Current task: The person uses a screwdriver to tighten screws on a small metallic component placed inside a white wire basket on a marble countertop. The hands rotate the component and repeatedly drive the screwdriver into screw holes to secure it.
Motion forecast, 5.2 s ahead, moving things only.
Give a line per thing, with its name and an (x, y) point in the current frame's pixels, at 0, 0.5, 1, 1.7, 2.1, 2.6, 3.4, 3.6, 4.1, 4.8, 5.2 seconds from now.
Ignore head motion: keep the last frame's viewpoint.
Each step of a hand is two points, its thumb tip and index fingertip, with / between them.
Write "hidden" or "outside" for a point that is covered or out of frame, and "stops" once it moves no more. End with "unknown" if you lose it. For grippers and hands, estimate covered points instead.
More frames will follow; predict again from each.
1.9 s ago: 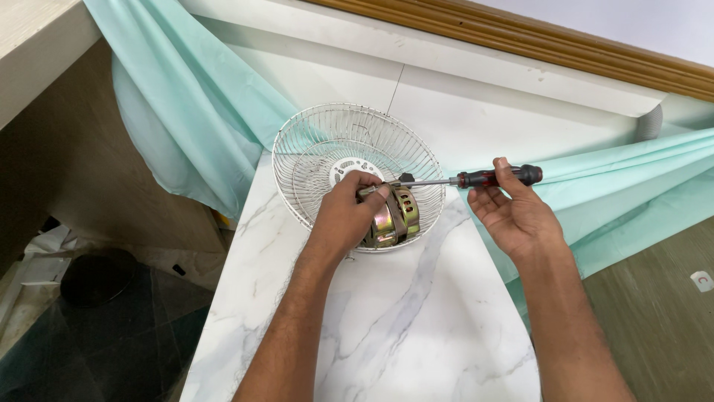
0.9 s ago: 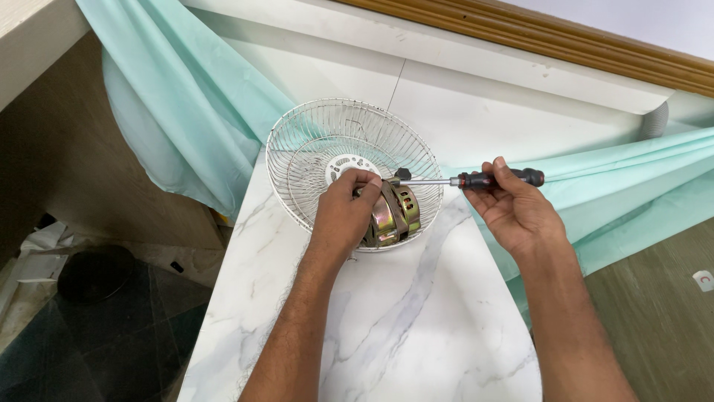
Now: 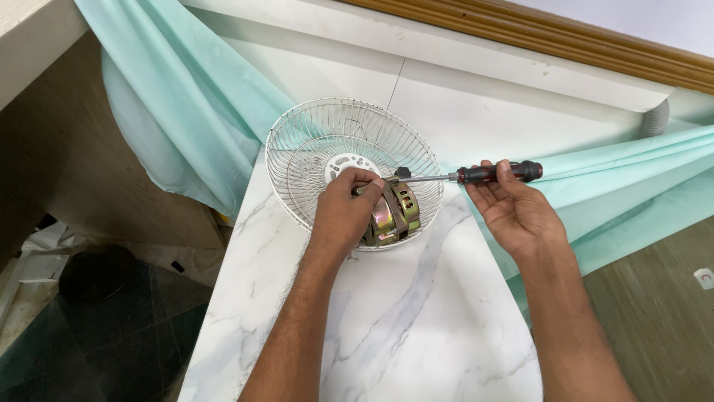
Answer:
black and red screwdriver: (475, 175) (472, 178) (474, 183) (472, 181) (472, 177) (471, 182) (461, 171) (470, 172) (481, 176) (484, 177) (469, 171)
right hand: (501, 163)/(498, 165) (500, 167)/(495, 169) (502, 166)/(497, 173) (492, 166)/(488, 171) (494, 165)/(491, 167) (496, 166)/(492, 168) (484, 168)/(483, 162) (494, 167)/(490, 172) (506, 176)/(502, 175) (512, 171)/(506, 175) (495, 163)/(490, 168)

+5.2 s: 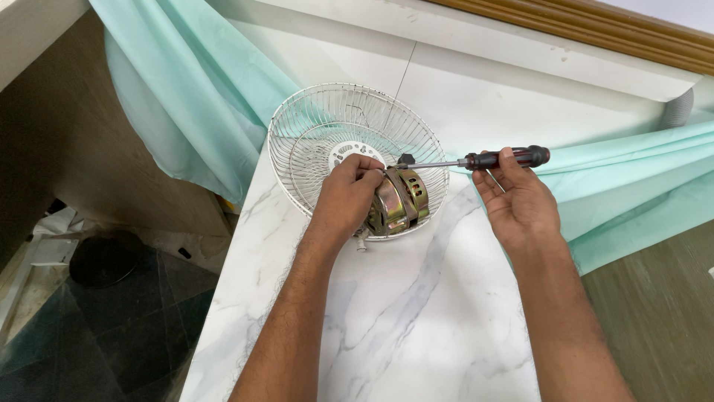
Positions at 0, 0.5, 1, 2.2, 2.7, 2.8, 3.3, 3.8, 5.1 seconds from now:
black and red screwdriver: (480, 161) (479, 166) (476, 160) (471, 147) (479, 146) (481, 150) (483, 154) (478, 161) (484, 159)
right hand: (507, 152)/(501, 158) (507, 156)/(500, 161) (500, 146)/(496, 152) (493, 131)/(483, 130) (501, 133)/(494, 125) (500, 135)/(497, 138) (501, 141)/(496, 143) (498, 148)/(491, 152) (507, 152)/(502, 156)

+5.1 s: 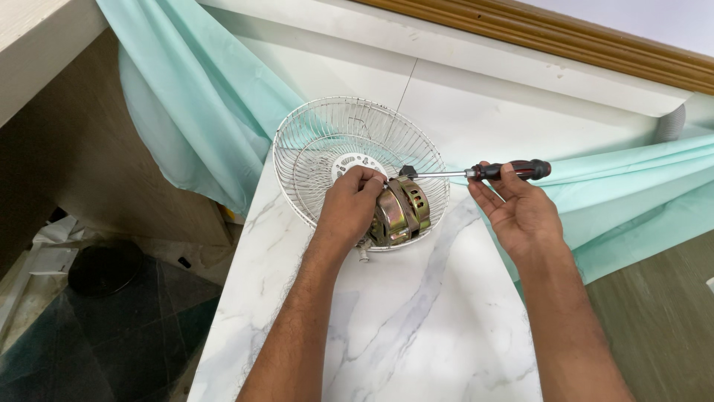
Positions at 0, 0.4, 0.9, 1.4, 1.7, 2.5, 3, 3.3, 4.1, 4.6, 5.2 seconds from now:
black and red screwdriver: (484, 172) (478, 172) (479, 172) (479, 175) (479, 177) (476, 174) (478, 173) (479, 173) (530, 190) (427, 212) (410, 229)
left hand: (378, 180)/(380, 181) (382, 189)/(381, 184) (380, 182)/(381, 183) (382, 189)/(381, 185) (381, 181)/(381, 182) (379, 179)/(380, 181) (378, 181)/(381, 180) (377, 181)/(381, 179) (398, 209)/(386, 178) (388, 185)/(384, 179) (376, 183)/(383, 179)
right hand: (507, 166)/(502, 169) (501, 165)/(496, 167) (501, 163)/(493, 167) (503, 163)/(495, 165) (502, 166)/(498, 167) (510, 169)/(497, 169) (509, 166)/(499, 168) (510, 167)/(501, 169) (532, 134)/(519, 146) (397, 220)/(402, 193) (385, 234)/(388, 193)

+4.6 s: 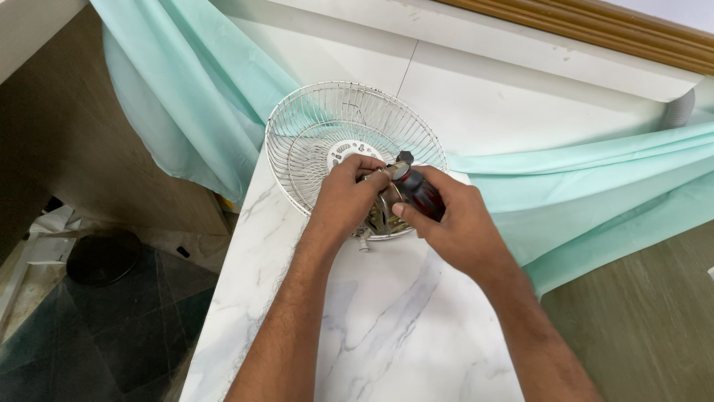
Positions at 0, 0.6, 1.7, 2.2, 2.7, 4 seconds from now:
black and red screwdriver: (427, 201) (409, 219) stops
left hand: (386, 175)/(382, 169) (374, 172)/(382, 168) (380, 169)/(381, 170) stops
right hand: (396, 210)/(401, 183) (384, 224)/(387, 182) (381, 225)/(387, 179) (384, 226)/(395, 170) (381, 226)/(388, 182) (385, 224)/(398, 184)

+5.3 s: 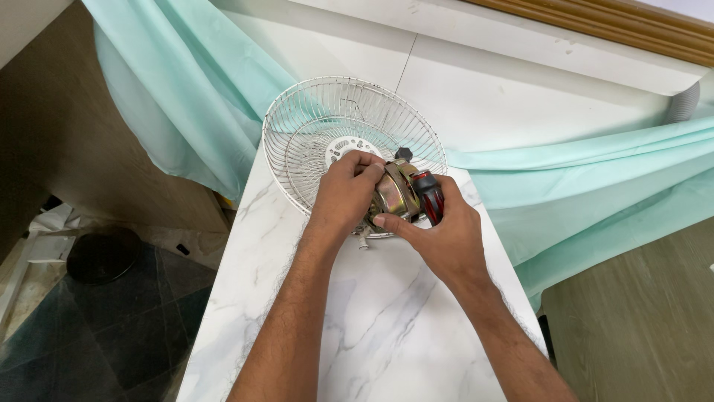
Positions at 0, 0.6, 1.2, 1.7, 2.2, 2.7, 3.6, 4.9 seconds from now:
black and red screwdriver: (433, 205) (432, 200) (430, 200) (432, 201) (434, 201) (453, 221) (489, 201) (449, 178)
brass-coloured metal fan motor: (397, 194) (400, 193) (399, 194) (400, 194) (399, 195) (404, 201) (438, 215) (399, 187)
white wire basket (fan guard): (354, 156) (354, 156) (354, 156) (354, 156) (354, 156) (356, 163) (368, 211) (394, 209)
left hand: (378, 166)/(379, 165) (379, 159)/(377, 164) (380, 163)/(377, 169) (383, 171)/(376, 170) (376, 153)/(371, 172) (357, 179)/(337, 155) (372, 213)/(359, 194) (382, 201)/(372, 173)
right hand: (376, 222)/(418, 188) (380, 214)/(414, 197) (380, 217)/(412, 195) (382, 217)/(414, 195) (382, 219)/(413, 193) (401, 219)/(426, 200) (451, 240)/(460, 202) (425, 208)/(423, 176)

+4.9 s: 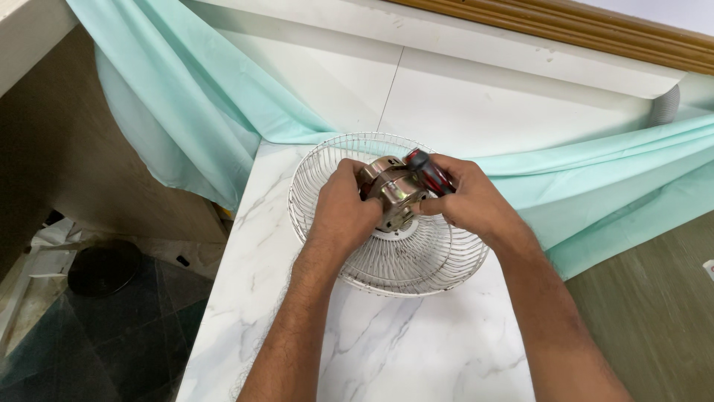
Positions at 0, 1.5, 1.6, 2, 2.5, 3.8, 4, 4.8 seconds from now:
black and red screwdriver: (440, 182) (451, 216) stops
left hand: (374, 206)/(364, 178) (383, 173)/(378, 168) (383, 172)/(377, 167) (382, 174)/(375, 167) (386, 176)/(377, 167) stops
right hand: (417, 212)/(414, 181) (419, 177)/(413, 168) (415, 179)/(412, 169) (414, 180)/(411, 169) (414, 183)/(410, 171) (409, 184)/(412, 171) (427, 163)/(413, 173) (412, 183)/(411, 172)

